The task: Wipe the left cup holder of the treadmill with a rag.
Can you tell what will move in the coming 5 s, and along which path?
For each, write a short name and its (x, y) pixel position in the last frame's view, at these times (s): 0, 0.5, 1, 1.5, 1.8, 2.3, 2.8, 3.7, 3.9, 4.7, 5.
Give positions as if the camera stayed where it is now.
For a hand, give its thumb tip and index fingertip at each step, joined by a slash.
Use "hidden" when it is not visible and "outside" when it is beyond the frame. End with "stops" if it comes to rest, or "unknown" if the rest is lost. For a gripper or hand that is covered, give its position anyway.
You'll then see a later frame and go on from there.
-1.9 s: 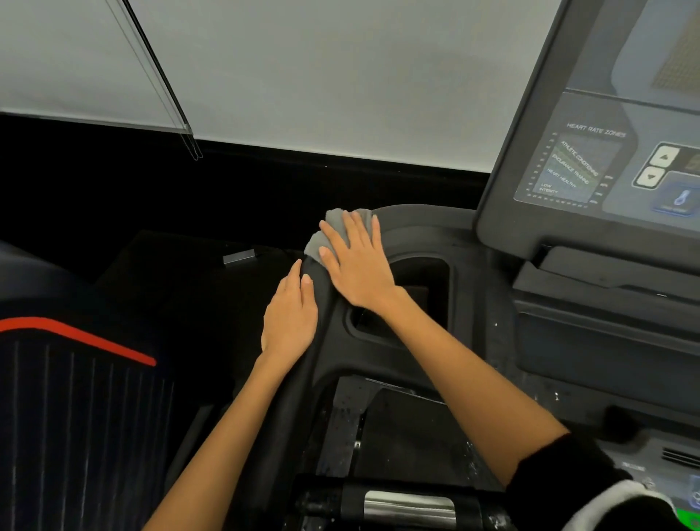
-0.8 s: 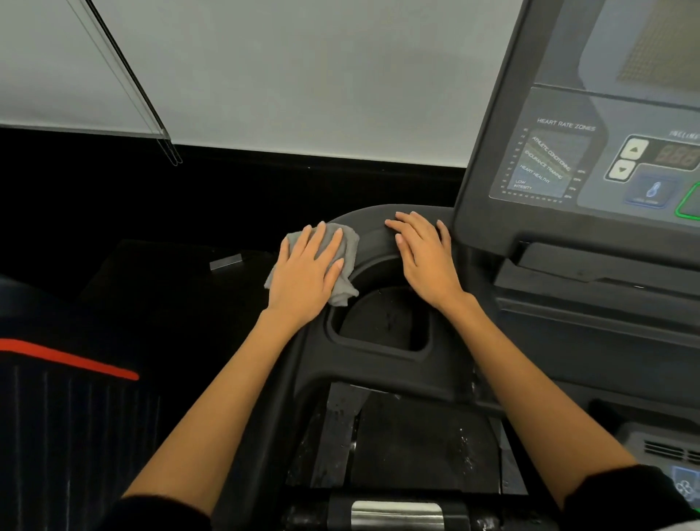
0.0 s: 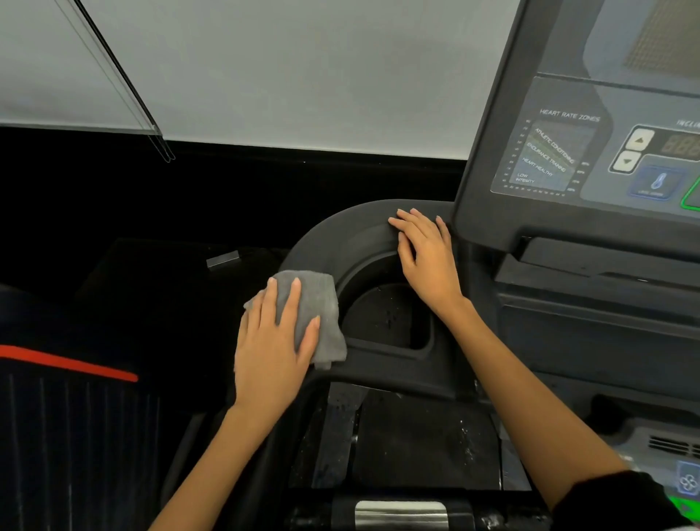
gray rag: (301, 315) (319, 303) (323, 318) (407, 280) (401, 292) (377, 298) (358, 305) (372, 331) (406, 336) (472, 361) (488, 383)
left hand: (315, 320)/(292, 283) (358, 310)/(333, 271) (340, 317)/(342, 319) (394, 304)/(403, 296) (401, 321)/(406, 320) (322, 286)/(325, 256) (319, 296)/(318, 260) (326, 320)/(323, 286) (350, 326)/(347, 290) (395, 353)/(391, 333) (395, 371)/(392, 329)
right hand: (403, 236)/(393, 219) (431, 265)/(422, 243) (446, 302)/(440, 272) (452, 311)/(448, 280) (430, 296)/(419, 270) (388, 305)/(383, 287) (364, 306)/(357, 304) (370, 336)/(373, 335) (400, 336)/(414, 339) (444, 383)/(438, 353) (470, 409)/(458, 380)

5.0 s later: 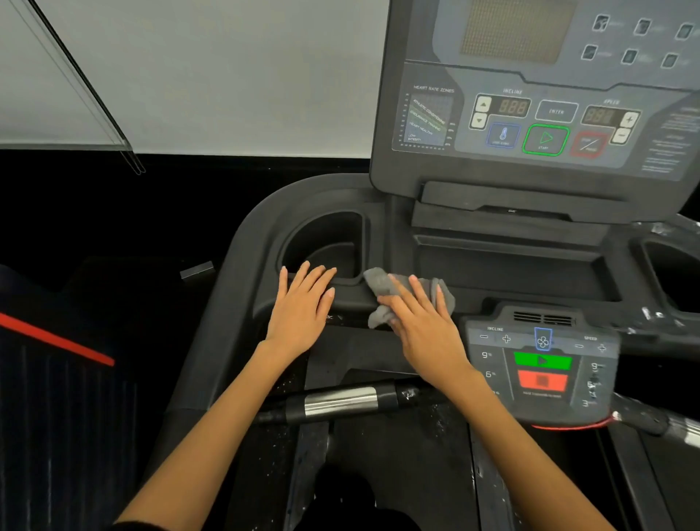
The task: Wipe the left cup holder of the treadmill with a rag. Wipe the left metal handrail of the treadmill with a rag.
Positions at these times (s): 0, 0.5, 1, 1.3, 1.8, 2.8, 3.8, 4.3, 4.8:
gray rag: (407, 299) (401, 288) (369, 294) (355, 298) (237, 317) (273, 397) (393, 384) (346, 391) (382, 385)
left hand: (331, 289)/(331, 266) (241, 322)/(243, 286) (239, 327)/(233, 295) (236, 323)/(231, 292) (202, 353)/(195, 315) (200, 409)/(181, 375) (299, 396)/(301, 393) (291, 395)/(294, 399) (293, 390)/(299, 398)
right hand: (396, 321)/(385, 299) (372, 295)/(387, 277) (352, 312)/(355, 273) (334, 313)/(343, 278) (223, 339)/(227, 299) (249, 414)/(259, 380) (380, 396)/(387, 370) (320, 389)/(333, 388) (373, 414)/(367, 379)

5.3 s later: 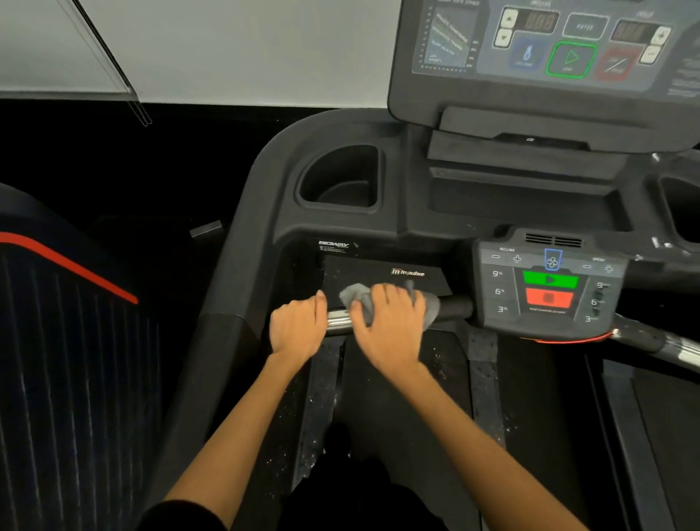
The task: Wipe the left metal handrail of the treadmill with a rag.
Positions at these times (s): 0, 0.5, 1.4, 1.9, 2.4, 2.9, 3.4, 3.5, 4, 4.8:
gray rag: (385, 305) (390, 314) (358, 312) (379, 315) (400, 315) (317, 324) (337, 322) (349, 321) (383, 316) (412, 304)
left hand: (317, 292)/(316, 323) (315, 298)/(316, 327) (320, 283)/(330, 270) (382, 329)/(375, 296) (395, 329)/(420, 301) (315, 331)/(308, 303) (337, 314)/(327, 305) (349, 310)/(338, 305) (384, 309)/(372, 302) (438, 320)/(437, 301)
right hand: (359, 300)/(370, 305) (389, 341)/(368, 309) (327, 330)/(328, 307) (424, 291)/(416, 279) (443, 278)/(438, 264) (437, 283)/(432, 268) (427, 290)/(420, 280) (426, 290)/(420, 280) (426, 292)/(418, 281) (446, 307)/(438, 286)

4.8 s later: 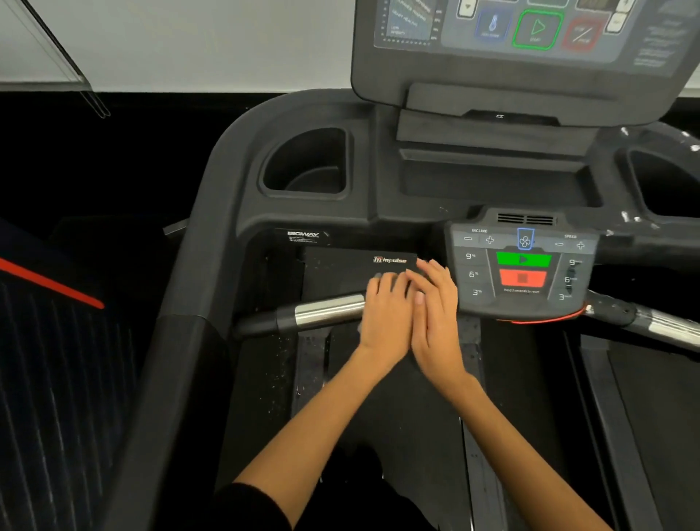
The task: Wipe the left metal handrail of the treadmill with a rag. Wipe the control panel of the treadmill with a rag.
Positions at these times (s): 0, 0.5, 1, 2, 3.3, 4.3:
gray rag: (386, 293) (405, 284) (382, 303) (422, 202) (412, 185) (417, 194)
left hand: (414, 307)/(412, 288) (411, 282)/(408, 251) (374, 282)/(367, 301) (417, 182)/(427, 178) (365, 160)/(364, 139) (382, 179)/(380, 164)
right hand: (419, 294)/(411, 273) (388, 304)/(415, 261) (391, 307)/(397, 289) (460, 172)/(414, 192) (386, 192)/(394, 157) (405, 222)/(403, 175)

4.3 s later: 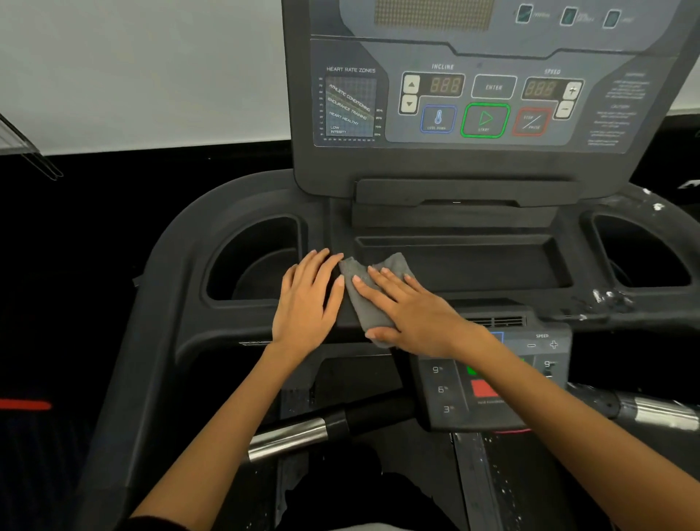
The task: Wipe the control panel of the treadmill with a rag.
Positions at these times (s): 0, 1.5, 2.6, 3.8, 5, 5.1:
gray rag: (376, 293) (385, 244) (398, 275) (496, 260) (583, 286) (575, 292)
left hand: (337, 278)/(336, 257) (363, 261)/(359, 226) (371, 242)/(373, 221) (410, 260)/(401, 235) (540, 302)/(523, 293) (540, 302)/(523, 290)
right hand: (366, 327)/(360, 272) (382, 261)/(373, 228) (372, 297)/(375, 285) (479, 275)/(480, 242) (579, 310)/(560, 284) (576, 317)/(553, 294)

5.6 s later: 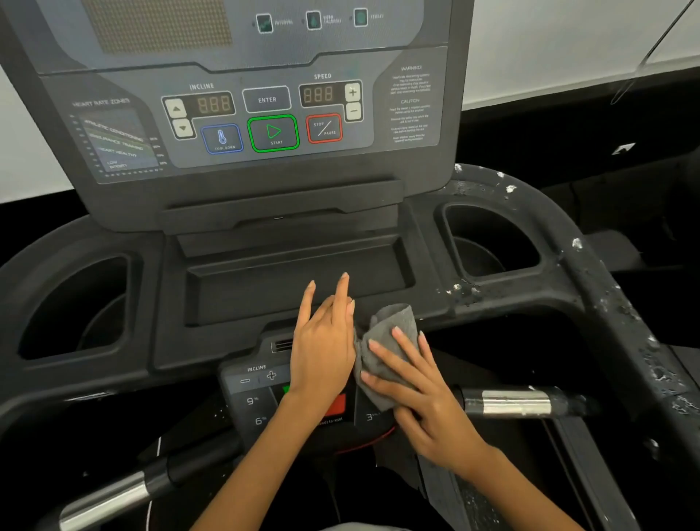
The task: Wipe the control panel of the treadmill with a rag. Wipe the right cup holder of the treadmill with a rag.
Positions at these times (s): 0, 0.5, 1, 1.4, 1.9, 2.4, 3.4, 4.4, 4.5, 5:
gray rag: (388, 353) (423, 393) (401, 300) (410, 295) (458, 287) (442, 264) (453, 279) (491, 280) (497, 282) (550, 268)
left hand: (348, 306)/(341, 279) (360, 314)/(355, 289) (359, 310)/(357, 287) (359, 310)/(355, 287) (412, 295)/(403, 269) (404, 287)/(401, 286) (408, 291)/(400, 289) (444, 282)/(442, 239) (453, 280)/(448, 238) (465, 257)/(445, 230)
right hand: (393, 394)/(362, 366) (441, 433)/(408, 399) (407, 330)/(390, 298) (415, 327)/(398, 296) (455, 298)/(448, 276) (419, 275)/(429, 246) (432, 285)/(434, 259) (467, 291)/(464, 263) (478, 299)/(471, 268) (533, 272)/(537, 246)

